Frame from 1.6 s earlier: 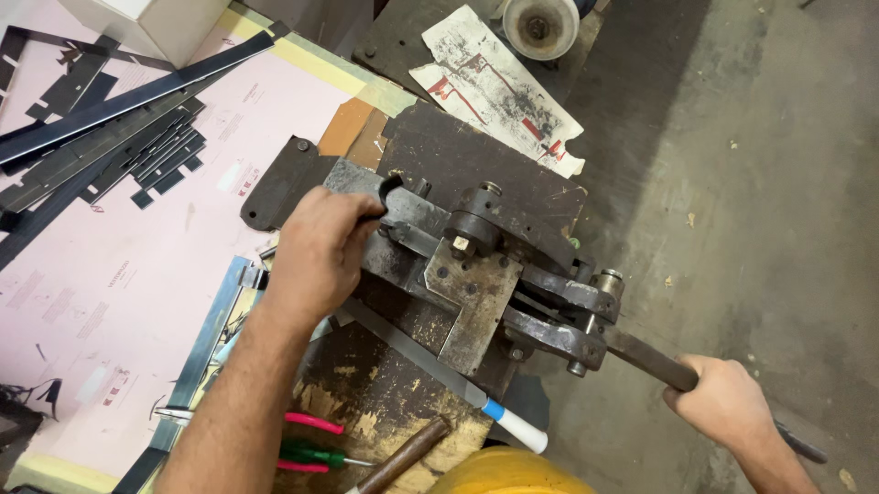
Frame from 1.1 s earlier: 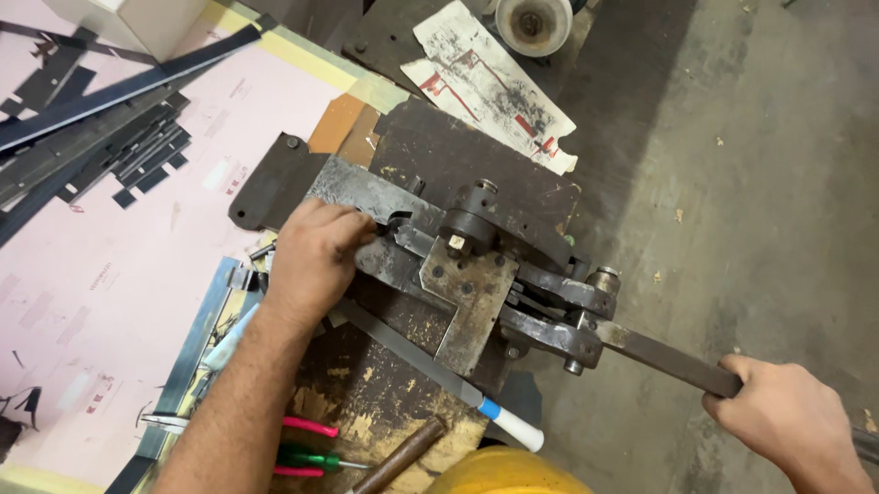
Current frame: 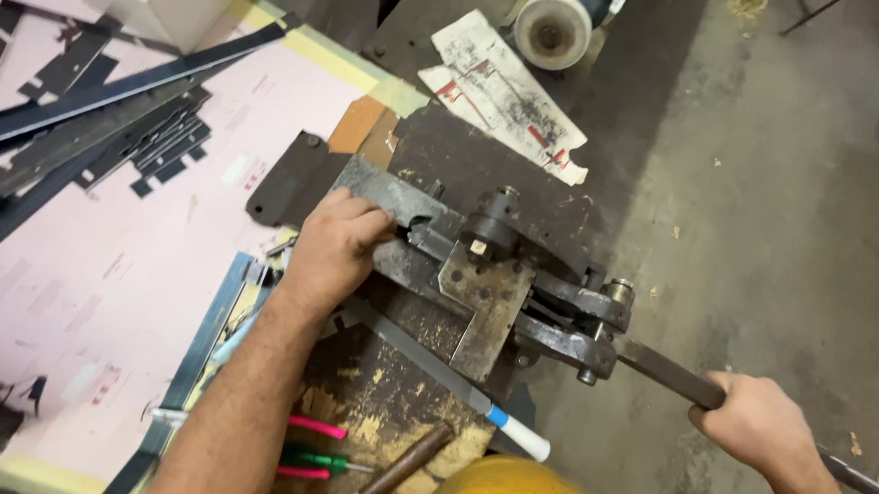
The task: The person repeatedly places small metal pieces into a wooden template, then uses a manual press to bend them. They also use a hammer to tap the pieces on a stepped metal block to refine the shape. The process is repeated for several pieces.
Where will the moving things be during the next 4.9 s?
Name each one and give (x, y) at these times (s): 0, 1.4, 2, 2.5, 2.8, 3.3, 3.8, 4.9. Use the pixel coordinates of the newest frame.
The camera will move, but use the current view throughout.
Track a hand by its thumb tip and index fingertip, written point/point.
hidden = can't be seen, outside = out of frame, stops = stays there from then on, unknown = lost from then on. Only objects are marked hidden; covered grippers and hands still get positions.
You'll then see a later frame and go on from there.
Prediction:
long steel press lever: (742, 410) (724, 401) (743, 409) (726, 398) (728, 398) (738, 403) (730, 399) (680, 404)
left hand: (385, 229)/(387, 226) (417, 262)/(393, 211) (397, 256)/(407, 196) (399, 254)/(406, 193) (404, 252)/(400, 196) (403, 248)/(391, 195) (403, 249)/(393, 194) (388, 283)/(397, 213)
right hand: (695, 405)/(698, 394) (682, 407)/(687, 397) (699, 414)/(707, 407) (688, 408)/(695, 399) (690, 403)/(692, 392) (701, 408)/(705, 400) (687, 402)/(690, 389) (642, 402)/(648, 386)

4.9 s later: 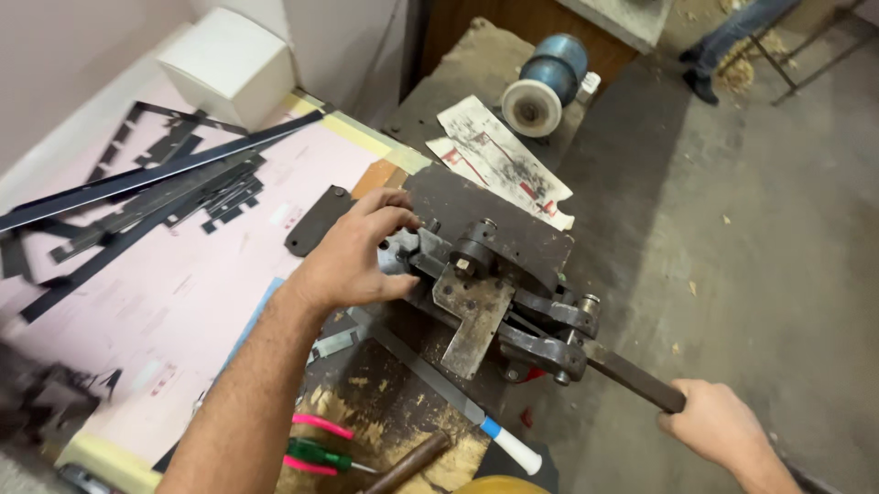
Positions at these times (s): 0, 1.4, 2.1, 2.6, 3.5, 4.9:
bent steel strip: (408, 240) outside outside outside outside outside
left hand: (408, 281)/(415, 226) outside outside outside outside outside
right hand: (662, 415)/(668, 402) outside outside outside outside outside

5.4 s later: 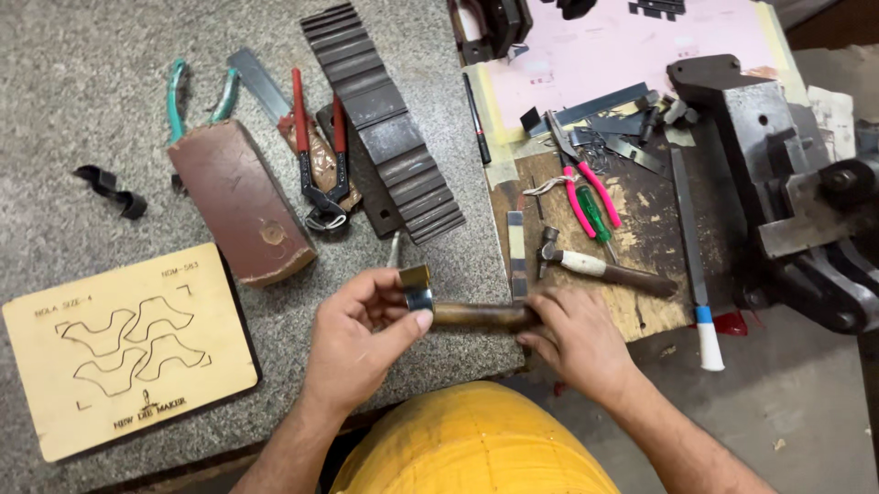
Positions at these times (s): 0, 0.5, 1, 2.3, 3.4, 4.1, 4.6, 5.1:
bent steel strip: (416, 288) (410, 235) (412, 210) (408, 205) (412, 215) (413, 211) (410, 217) (338, 271)
large wooden-handled cross-peen hammer: (467, 316) (526, 364) (555, 313) (528, 309) (524, 320) (523, 315) (510, 323) (522, 353)
left hand: (426, 319)/(418, 285) (418, 254)/(409, 224) (420, 231)/(403, 198) (418, 226)/(403, 198) (424, 228)/(409, 203) (424, 231)/(409, 206) (420, 234)/(406, 209) (341, 297)/(332, 254)
right hand: (523, 339)/(530, 298) (594, 423)/(576, 380) (559, 420)/(583, 346) (528, 415)/(551, 345) (527, 416)/(551, 349) (532, 412)/(552, 349) (524, 413)/(545, 351) (554, 417)/(561, 376)

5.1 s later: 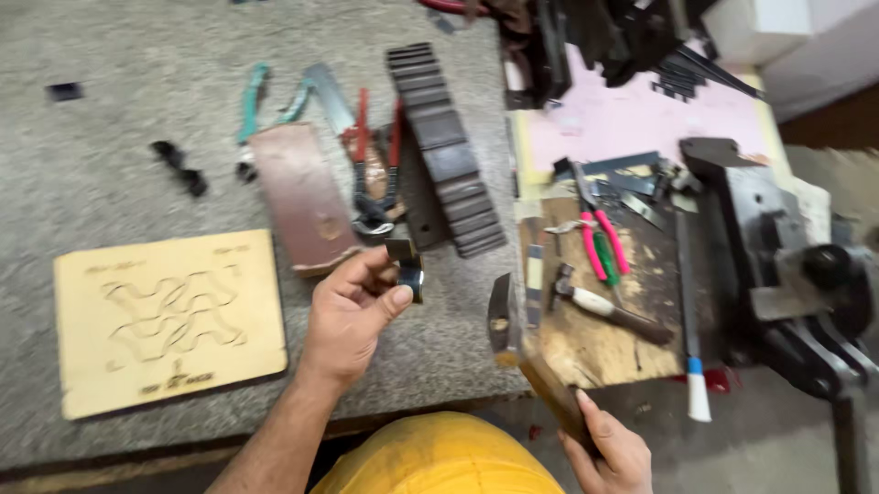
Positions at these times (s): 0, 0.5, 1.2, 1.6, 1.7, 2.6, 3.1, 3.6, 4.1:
bent steel strip: (407, 269) (225, 371) (131, 355) (140, 346) (139, 343) (141, 342) (140, 344) (130, 356) (180, 386)
large wooden-handled cross-peen hammer: (538, 373) (467, 315) (504, 335) stops
left hand: (408, 293)/(402, 253) (199, 402)/(204, 372) (98, 363)/(94, 342) (106, 349)/(98, 347) (106, 347)/(97, 347) (108, 346)/(98, 346) (109, 346)/(98, 345) (89, 370)/(87, 354) (139, 415)/(173, 372)
right hand: (570, 435)/(582, 395) (419, 386)/(422, 347) (179, 344)/(172, 332) (185, 338)/(177, 324) (184, 339)/(175, 324) (183, 339)/(176, 326) (180, 339)/(175, 327) (174, 346)/(164, 336) (221, 372)/(215, 366)

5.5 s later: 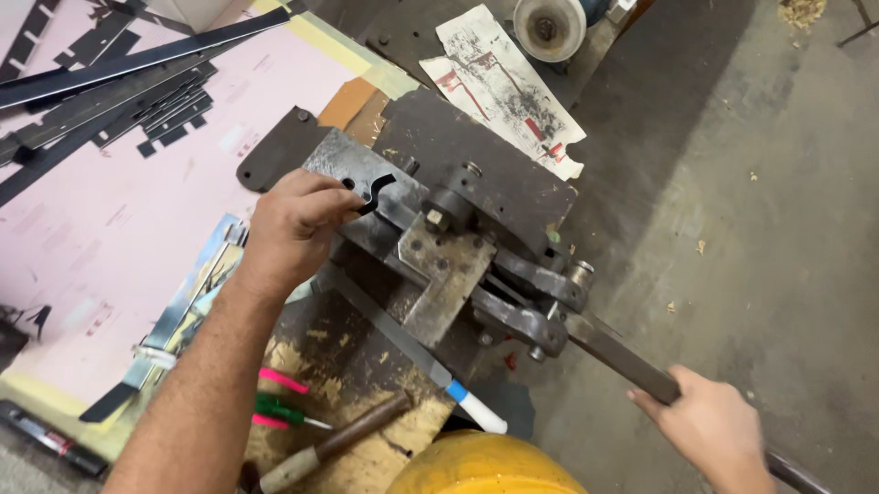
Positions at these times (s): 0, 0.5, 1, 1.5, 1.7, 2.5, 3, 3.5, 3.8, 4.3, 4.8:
bent steel strip: (371, 196) (383, 206) (383, 208) (384, 204) (380, 205) (374, 412) outside outside outside outside outside
long steel press lever: (694, 408) (753, 406) (767, 413) (756, 414) (745, 408) (651, 410) stops
left hand: (345, 213)/(356, 201) (349, 215)/(362, 206) (340, 207)/(364, 196) (342, 211)/(362, 200) (349, 210)/(361, 200) (325, 449)/(337, 438) outside outside outside outside outside
right hand: (633, 393)/(666, 393) (688, 395)/(716, 400) (706, 404)/(734, 407) (692, 400)/(708, 399) (691, 398)/(702, 392) (485, 450)/(488, 405) outside outside outside outside outside

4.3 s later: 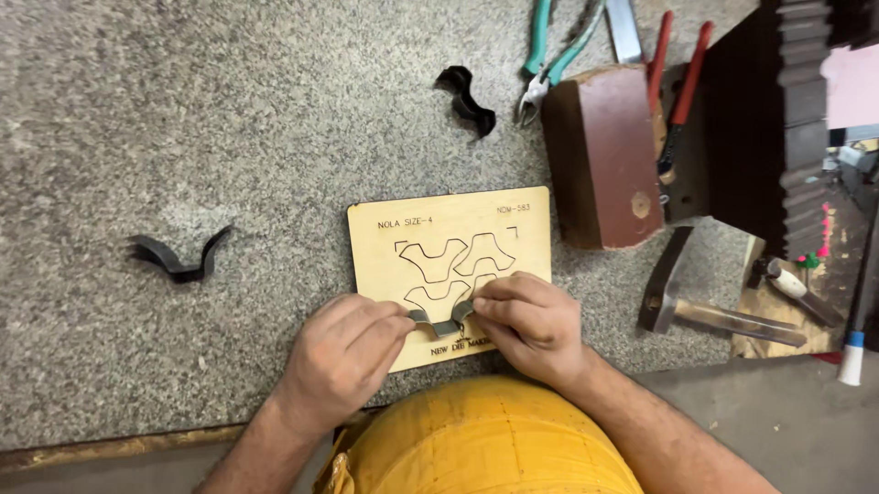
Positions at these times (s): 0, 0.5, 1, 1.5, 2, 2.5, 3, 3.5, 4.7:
bent steel strip: (442, 325) (443, 315) (445, 316) (448, 317) (509, 337) (664, 332) (824, 165) (813, 139) (825, 133)
large wooden-handled cross-peen hammer: (717, 318) (717, 318) (717, 318) (717, 318) (717, 318) (689, 325) (614, 343) (733, 338) (748, 286)
left hand: (404, 330)/(405, 322) (406, 323)/(405, 315) (409, 323)/(408, 315) (410, 325)/(411, 316) (479, 372)/(470, 345) (638, 329)/(649, 311) (805, 158)/(816, 149) (798, 128)/(799, 130) (803, 122)/(823, 118)
right hand: (473, 318)/(481, 307) (476, 310)/(479, 301) (475, 311)/(480, 299) (477, 311)/(483, 302) (543, 360)/(559, 356) (725, 374)/(744, 354) (689, 389)/(707, 377) (786, 397)/(838, 353) (819, 326)/outside

